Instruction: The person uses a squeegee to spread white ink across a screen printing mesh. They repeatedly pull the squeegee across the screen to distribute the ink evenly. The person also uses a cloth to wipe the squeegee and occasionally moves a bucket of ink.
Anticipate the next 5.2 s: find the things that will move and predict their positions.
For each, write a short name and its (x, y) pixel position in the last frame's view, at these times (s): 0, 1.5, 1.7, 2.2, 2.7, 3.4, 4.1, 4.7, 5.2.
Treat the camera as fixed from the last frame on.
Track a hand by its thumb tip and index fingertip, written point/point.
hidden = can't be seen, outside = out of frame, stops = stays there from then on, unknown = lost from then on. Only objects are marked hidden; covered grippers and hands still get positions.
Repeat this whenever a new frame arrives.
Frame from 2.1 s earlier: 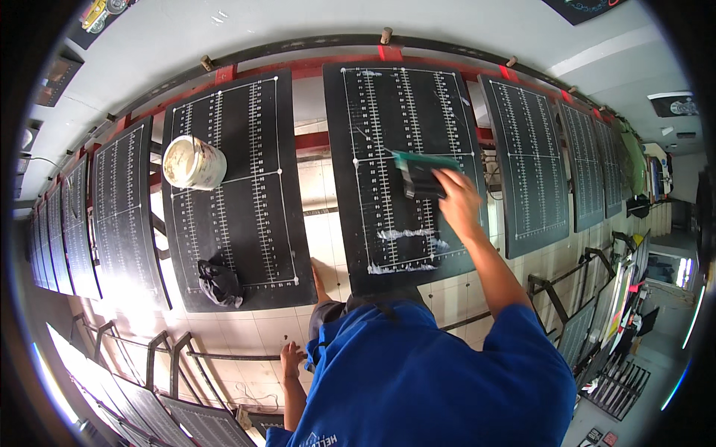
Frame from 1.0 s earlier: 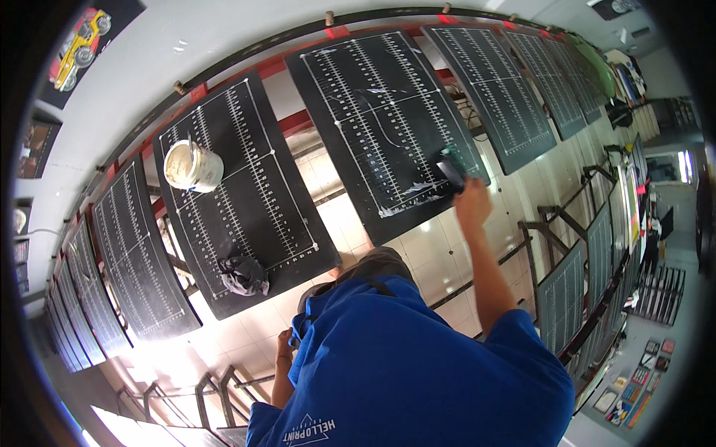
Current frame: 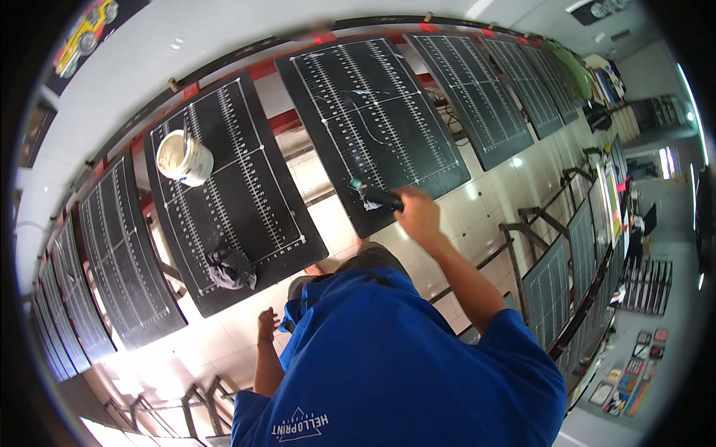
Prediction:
black squeegee with green blade: (378, 196) (434, 178) (385, 204) (386, 158) (339, 69) (311, 60) (319, 61) (333, 79) (385, 69)
left hand: (271, 306)/(273, 309) (387, 310)/(387, 310) (379, 310)/(380, 310) (348, 323)/(352, 323) (311, 312)/(314, 312) (324, 313)/(326, 314) (321, 300)/(322, 302) (336, 309)/(338, 311) (329, 309)/(332, 311)
right hand: (396, 211)/(394, 192) (454, 169)/(437, 171) (402, 197)/(388, 194) (408, 165)/(390, 150) (362, 83)/(355, 69) (327, 65)/(325, 62) (328, 71)/(329, 66) (356, 75)/(345, 71) (406, 77)/(396, 64)

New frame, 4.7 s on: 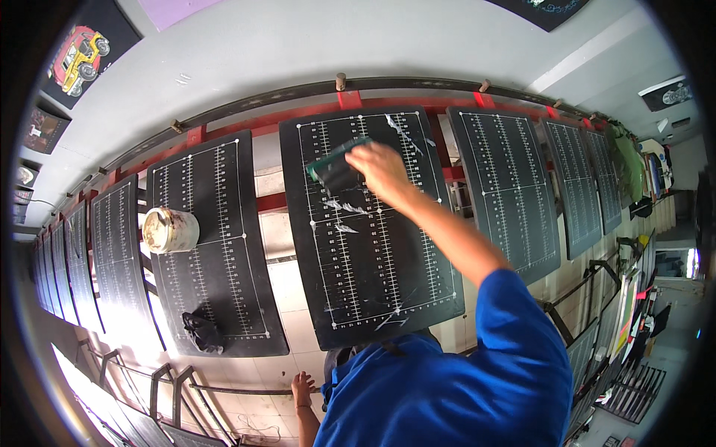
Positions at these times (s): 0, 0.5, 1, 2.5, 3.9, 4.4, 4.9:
black squeegee with green blade: (339, 167) (409, 158) (390, 134) (401, 172) (433, 242) (398, 297) (413, 305)
left hand: (303, 371)/(306, 371) (297, 369)/(300, 370) (295, 375)/(297, 375) (311, 385)/(315, 386) (266, 361)/(268, 360) (247, 353)/(251, 354) (246, 347)/(249, 347)
right hand: (367, 166)/(355, 158) (432, 174)/(423, 154) (418, 139)/(404, 128) (419, 183)/(410, 163) (452, 259)/(447, 239) (401, 324)/(414, 307) (421, 326)/(429, 309)

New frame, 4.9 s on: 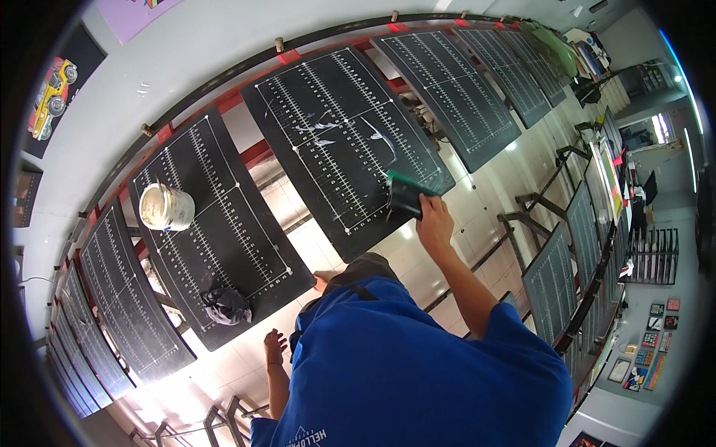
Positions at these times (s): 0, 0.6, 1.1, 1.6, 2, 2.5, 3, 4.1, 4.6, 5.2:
black squeegee with green blade: (409, 196) (348, 132) (427, 182) (362, 155) (408, 189) (423, 204) (404, 191) (230, 220) (224, 214) (289, 78)
left hand: (274, 328)/(278, 329) (282, 338)/(285, 340) (283, 319)/(287, 321) (273, 328)/(276, 330) (284, 336)/(286, 339) (276, 323)/(279, 325) (277, 326)/(280, 327) (313, 353)/(318, 352) (318, 356)/(323, 354) (321, 366)/(325, 364)
right hand: (426, 213)/(425, 191) (378, 129)/(356, 124) (453, 190)/(438, 176) (387, 166)/(373, 154) (430, 186)/(413, 181) (447, 213)/(437, 197) (410, 218)/(418, 201) (244, 218)/(256, 207) (248, 219)/(244, 213) (305, 81)/(297, 72)

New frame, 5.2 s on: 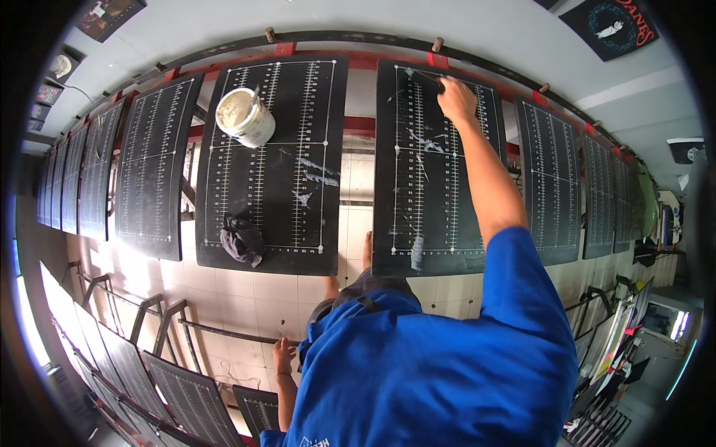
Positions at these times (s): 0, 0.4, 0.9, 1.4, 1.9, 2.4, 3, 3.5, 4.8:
black squeegee with green blade: (427, 82) (416, 202) (441, 80) (448, 188) (442, 212) (265, 175) (337, 157) (417, 116) (390, 260)
dark gray cloth: (242, 240) (242, 240) (242, 240) (242, 240) (242, 240) (242, 240) (242, 240) (248, 223) (417, 323)
left hand: (283, 335)/(287, 335) (286, 325)/(290, 326) (274, 320)/(276, 320) (278, 312)/(282, 315) (273, 284)/(276, 285) (265, 306)/(270, 305) (237, 280)/(237, 274) (260, 234)/(237, 225) (419, 327)/(410, 326)
right hand: (440, 94)/(438, 81) (439, 216)/(425, 197) (457, 92)/(454, 81) (468, 201)/(460, 185) (459, 226)/(464, 215) (290, 187)/(287, 171) (362, 172)/(361, 154) (431, 130)/(432, 118) (405, 239)/(393, 248)

